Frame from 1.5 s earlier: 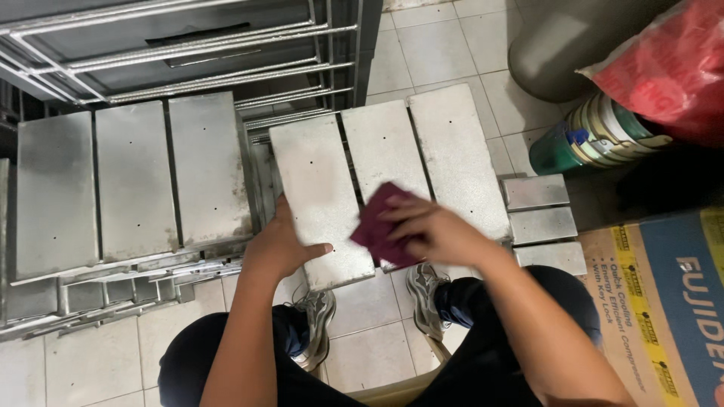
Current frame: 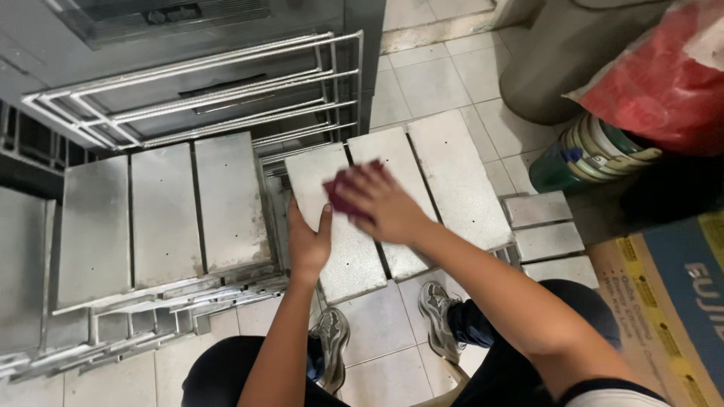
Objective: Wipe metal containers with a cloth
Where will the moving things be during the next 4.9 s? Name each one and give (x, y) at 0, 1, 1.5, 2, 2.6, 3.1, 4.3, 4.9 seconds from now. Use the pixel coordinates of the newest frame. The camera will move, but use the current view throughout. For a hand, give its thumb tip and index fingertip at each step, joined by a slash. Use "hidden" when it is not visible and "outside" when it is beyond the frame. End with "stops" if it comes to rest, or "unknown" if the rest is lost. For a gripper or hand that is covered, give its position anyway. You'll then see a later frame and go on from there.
maroon cloth: (353, 190) (400, 169) (376, 155) (442, 155) (329, 209) (453, 183) (441, 197) (436, 199)
left hand: (328, 207)/(296, 201) (328, 213)/(298, 204) (316, 207)/(297, 201) (312, 208)/(297, 202) (292, 210)/(296, 199) (300, 207)/(297, 195) (308, 205)/(298, 196) (307, 204)/(297, 195)
right hand: (351, 224)/(339, 191) (386, 198)/(385, 168) (364, 185)/(362, 153) (411, 187)/(428, 149) (328, 247)/(316, 221) (443, 205)/(438, 176) (442, 217)/(446, 208) (449, 211)/(447, 212)

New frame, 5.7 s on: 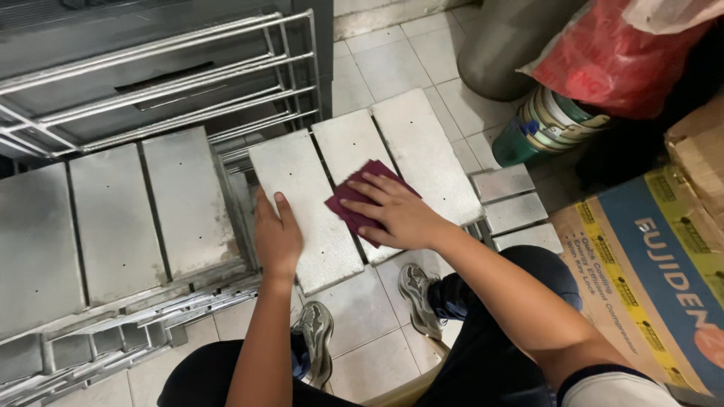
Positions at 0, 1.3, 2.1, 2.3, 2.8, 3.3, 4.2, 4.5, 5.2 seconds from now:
maroon cloth: (368, 200) (309, 222) (312, 245) (313, 238) (403, 183) (388, 193) (288, 177) (355, 157) (339, 200)
left hand: (276, 199)/(261, 193) (247, 213)/(261, 192) (252, 206)/(262, 190) (249, 206)/(263, 186) (259, 197)/(257, 182) (268, 200)/(257, 185) (268, 197)/(260, 184) (272, 202)/(259, 186) (277, 201)/(258, 187)
right hand: (362, 232)/(346, 207) (298, 254)/(284, 223) (310, 281)/(294, 249) (302, 276)/(299, 235) (404, 205)/(399, 179) (389, 215)/(375, 184) (291, 221)/(271, 185) (332, 187)/(329, 148) (342, 237)/(322, 216)

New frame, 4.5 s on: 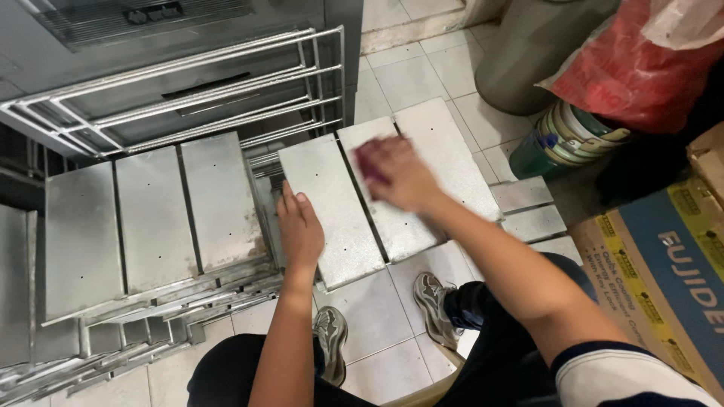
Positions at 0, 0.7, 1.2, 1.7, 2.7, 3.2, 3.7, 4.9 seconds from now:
maroon cloth: (376, 162) (360, 200) (413, 120) (305, 155) (347, 189) (429, 140) (457, 156) (554, 104)
three-compartment metal loaf pan: (388, 190) (388, 190) (388, 190) (388, 190) (388, 190) (388, 190) (391, 198) (417, 168)
flat rectangular metal lid: (448, 166) (448, 166) (448, 166) (448, 166) (448, 166) (448, 166) (450, 177) (497, 161)
left hand: (297, 201)/(285, 187) (302, 201)/(283, 188) (303, 197)/(287, 187) (299, 205)/(283, 191) (300, 206)/(285, 193) (302, 204)/(288, 196) (297, 197)/(299, 202) (343, 238)/(292, 178)
right hand: (353, 189)/(351, 153) (363, 236)/(344, 215) (396, 135)/(399, 118) (300, 184)/(292, 155) (333, 223)/(322, 196) (410, 155)/(416, 129) (455, 156)/(468, 144) (596, 85)/(566, 94)

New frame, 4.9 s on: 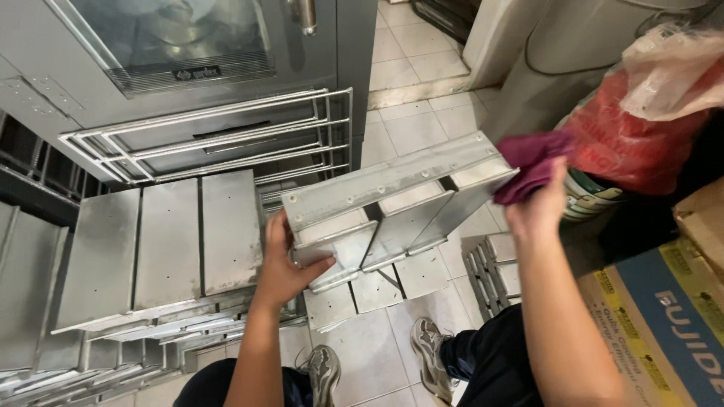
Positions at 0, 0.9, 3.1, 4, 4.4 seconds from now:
maroon cloth: (532, 162) (389, 173) (530, 315) (469, 248) (442, 245)
three-compartment metal loaf pan: (402, 209) (393, 224) (326, 212) (380, 202) (384, 203)
flat rectangular metal lid: (466, 207) (455, 262) (500, 301) (489, 125) (460, 127)
left hand: (335, 270)/(293, 212) (335, 270)/(295, 214) (257, 280)/(266, 271) (321, 261)/(281, 213) (324, 264)/(286, 215)
right hand: (566, 148)/(542, 154) (395, 176)/(382, 157) (528, 323)/(530, 321) (492, 223)/(491, 223) (463, 226)/(464, 226)

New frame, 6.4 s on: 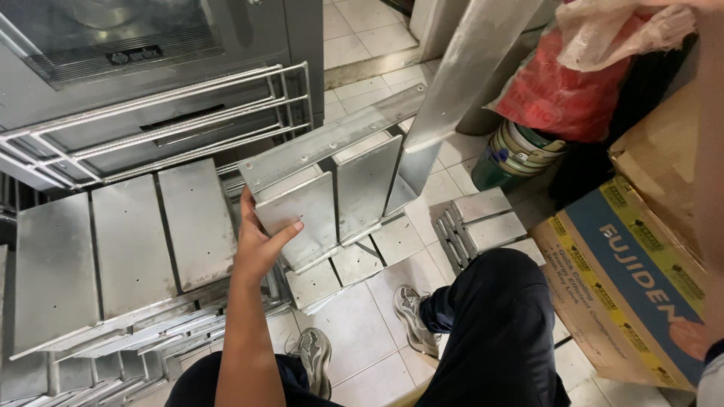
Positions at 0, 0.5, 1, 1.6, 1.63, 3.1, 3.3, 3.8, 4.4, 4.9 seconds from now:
maroon cloth: hidden hidden (482, 36) hidden hidden (434, 158) (426, 194) (442, 163) (466, 150) (399, 157)
flat rectangular metal lid: hidden hidden (442, 94) (419, 166) (419, 166) (415, 174) (428, 156) (420, 154) (427, 162) (433, 155)

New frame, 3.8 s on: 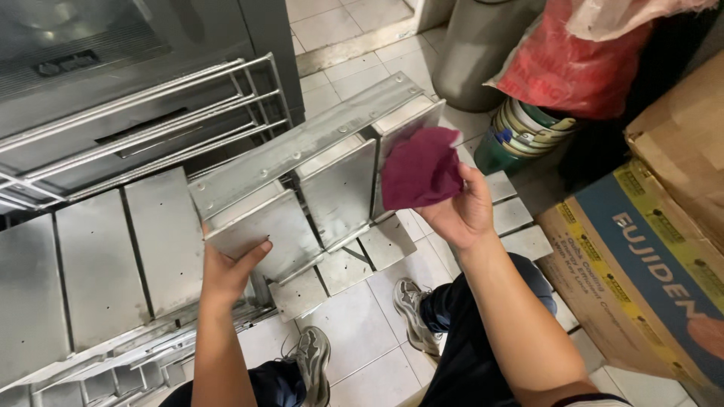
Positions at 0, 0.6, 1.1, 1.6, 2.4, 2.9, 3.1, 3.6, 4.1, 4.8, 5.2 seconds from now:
maroon cloth: (421, 168) (453, 145) (370, 165) (449, 77) (283, 159) (456, 70) (447, 137) (440, 147) (436, 149) (456, 169) (451, 182)
three-compartment metal loaf pan: (328, 181) (335, 184) (330, 187) (338, 187) (328, 203) (330, 194) (341, 185) (329, 185) (326, 180) (311, 210) (304, 218)
flat rectangular metal lid: (402, 153) (407, 165) (412, 157) (404, 172) (384, 193) (396, 174) (405, 170) (403, 161) (401, 162) (402, 218) (397, 233)
left hand: (274, 259)/(232, 217) (287, 257)/(222, 211) (287, 267)/(226, 215) (285, 272)/(223, 220) (277, 270)/(217, 221) (280, 263)/(215, 217) (285, 261)/(218, 213) (282, 247)/(216, 223) (272, 249)/(251, 237) (203, 247)/(206, 239) (168, 251)/(182, 225)
right hand: (462, 168)/(440, 156) (452, 161)/(454, 154) (388, 194)/(360, 168) (466, 93)/(468, 71) (334, 166)/(283, 175) (466, 76)/(451, 56) (443, 133)/(436, 120) (435, 146)/(432, 152) (432, 144)/(424, 146) (455, 169)/(445, 172) (450, 186)/(442, 186)

